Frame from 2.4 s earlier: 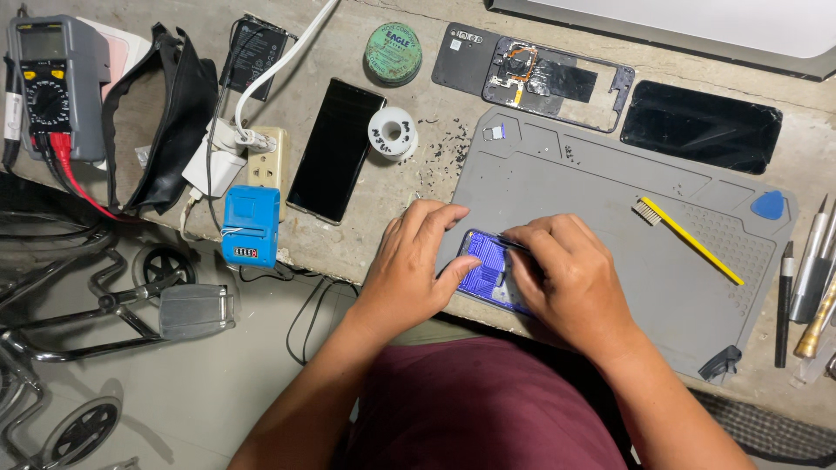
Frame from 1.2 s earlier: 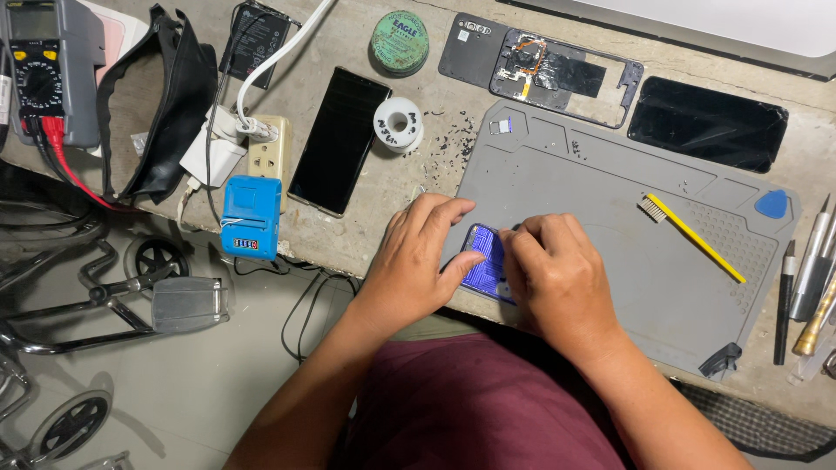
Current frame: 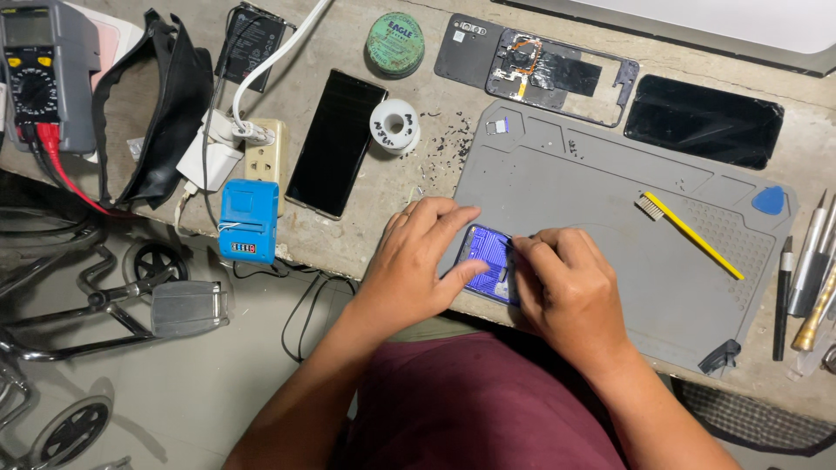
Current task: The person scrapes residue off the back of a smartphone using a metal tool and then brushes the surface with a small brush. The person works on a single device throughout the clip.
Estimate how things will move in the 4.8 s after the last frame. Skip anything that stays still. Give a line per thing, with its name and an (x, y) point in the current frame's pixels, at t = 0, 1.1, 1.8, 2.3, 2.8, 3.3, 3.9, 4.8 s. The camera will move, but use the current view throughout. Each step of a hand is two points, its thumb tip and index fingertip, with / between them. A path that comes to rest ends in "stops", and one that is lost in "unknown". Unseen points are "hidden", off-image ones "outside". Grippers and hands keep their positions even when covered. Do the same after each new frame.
blue smartphone body: (504, 269) (537, 292) (552, 264) (557, 267) stops
metal tweezers: (520, 240) (569, 253) (576, 243) (578, 243) (571, 247) (570, 249) (565, 256) (558, 264)
left hand: (478, 261)/(475, 210) (489, 285)/(494, 256) (534, 308)/(517, 250) (543, 343)/(526, 253) stops
right hand: (526, 253)/(522, 251) (577, 258)/(570, 240) (591, 238)/(577, 227) (595, 235)/(576, 228) (587, 242)/(569, 233) (584, 247)/(565, 240) (581, 258)/(558, 249) (575, 270)/(549, 262)

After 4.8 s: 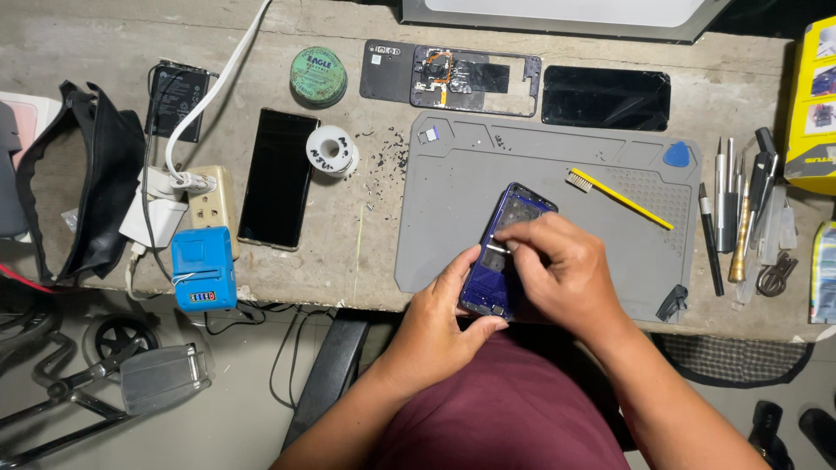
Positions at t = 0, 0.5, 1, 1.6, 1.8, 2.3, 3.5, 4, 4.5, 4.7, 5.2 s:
blue smartphone body: (507, 252) (505, 244) (505, 247) (510, 250) (510, 248) (508, 250) (514, 247) (517, 247) (507, 244) (510, 244) (528, 258)
metal tweezers: (503, 248) (492, 272) (487, 279) (479, 289) (477, 295) (478, 291) (468, 310) (469, 310) (490, 288) (487, 276) (480, 266)
left hand: (505, 324)/(476, 248) (498, 323)/(473, 247) (497, 322)/(474, 246) (481, 317)/(476, 247) (486, 318)/(474, 245) (487, 319)/(475, 244) (484, 314)/(475, 247) (478, 313)/(476, 245) (490, 311)/(475, 239) (490, 308)/(475, 243) (479, 292)/(488, 258)
right hand: (518, 250)/(494, 248) (513, 265)/(485, 260) (512, 271)/(484, 264) (501, 286)/(475, 279) (496, 289)/(473, 282) (497, 288)/(477, 280) (486, 303)/(466, 299) (487, 298)/(469, 301) (488, 301)/(475, 277) (492, 287)/(480, 269) (488, 272)/(492, 267)

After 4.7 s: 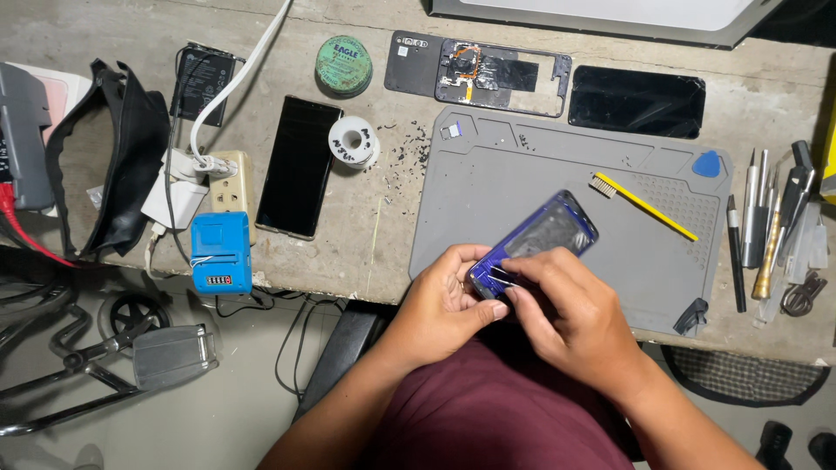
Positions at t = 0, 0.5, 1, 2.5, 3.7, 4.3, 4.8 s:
blue smartphone body: (530, 247) (548, 262) (548, 265) (541, 266) stops
metal tweezers: (507, 278) (499, 268) stops
left hand: (506, 310)/(493, 244) (495, 294)/(507, 260) (496, 295)/(506, 255) (497, 298)/(503, 254) stops
right hand: (511, 290)/(500, 271) (508, 275)/(512, 269) (502, 275)/(506, 265) (505, 267)/(499, 268) stops

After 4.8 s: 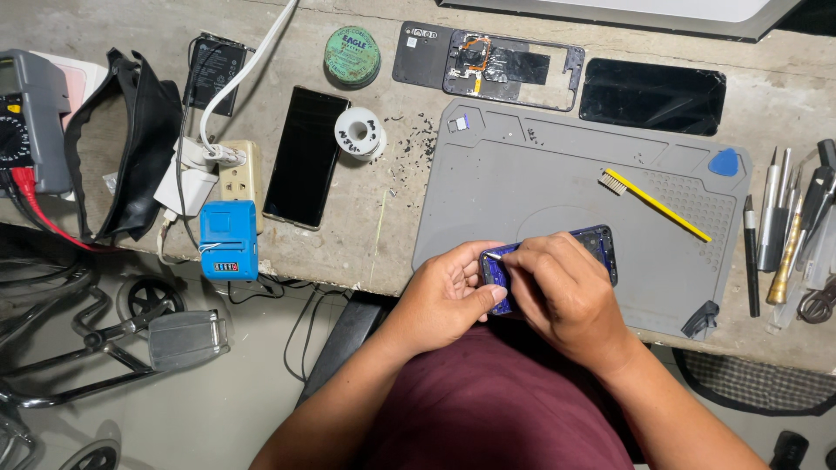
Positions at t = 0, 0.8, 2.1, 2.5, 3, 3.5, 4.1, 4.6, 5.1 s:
metal tweezers: (499, 257) (516, 253) (515, 251) (513, 250) (512, 251) (526, 243) (550, 236) (544, 251) (549, 250)
left hand: (502, 296)/(508, 249) (502, 294)/(508, 245) (502, 295)/(506, 244) (502, 293)/(506, 243) (501, 294)/(506, 242) (498, 292)/(504, 241) (491, 261)/(496, 232) (530, 244)/(536, 241) (447, 201)/(438, 224)
right hand: (511, 259)/(507, 260) (525, 260)/(523, 264) (520, 256)/(527, 271) (521, 255)/(522, 267) (526, 248)/(522, 253) (536, 250)/(531, 249) (556, 245)/(553, 235) (555, 261)/(551, 253) (560, 257)/(553, 248)

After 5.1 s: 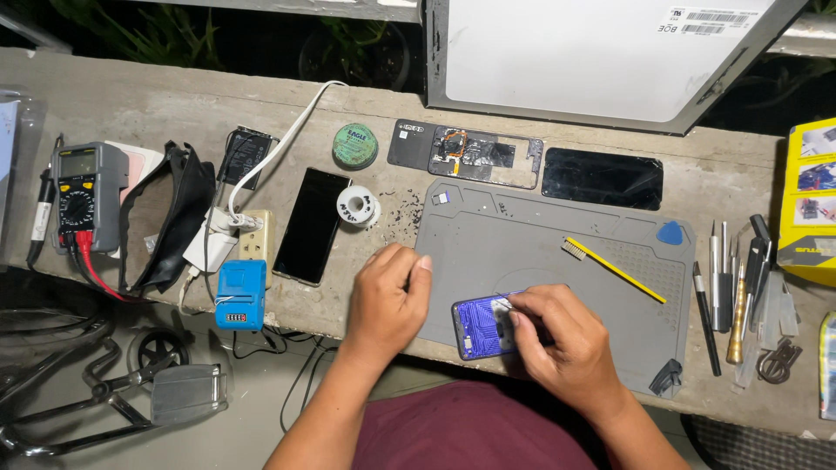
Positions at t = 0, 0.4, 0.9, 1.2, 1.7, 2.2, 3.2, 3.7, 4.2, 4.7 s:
blue smartphone body: (504, 324) (512, 321) (511, 321) (513, 326) (500, 321) (497, 320) (489, 313) stops
metal tweezers: (509, 305) (536, 299) (534, 305) (537, 299) (544, 299) (539, 308) (529, 326) (528, 325) (534, 314) (517, 305)
left hand: (424, 263)/(418, 282) (404, 284)/(410, 258) (484, 370)/(487, 289) (483, 353)/(480, 294) (471, 313)/(471, 297) (474, 316)/(449, 274) (474, 252)/(486, 244) stops
right hand: (519, 312)/(512, 304) (541, 307)/(536, 297) (538, 315)/(534, 299) (545, 313)/(539, 294) (550, 311)/(538, 298) (540, 325)/(534, 316) (541, 342)/(530, 334) (537, 342)/(525, 331) (542, 326)/(535, 318) (524, 321)/(515, 310)

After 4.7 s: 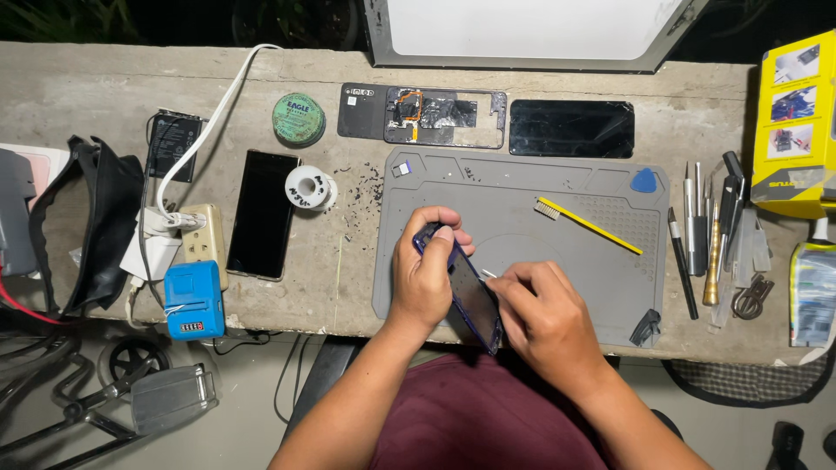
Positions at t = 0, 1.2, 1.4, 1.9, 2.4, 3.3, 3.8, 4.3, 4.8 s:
right hand: (503, 292)/(492, 283) (500, 286)/(491, 277) (504, 277)/(492, 281) (504, 279)/(495, 278) (499, 281)/(492, 280) (502, 277)/(493, 283) (504, 273)/(496, 282) (498, 280)/(492, 284) (502, 271)/(495, 280)

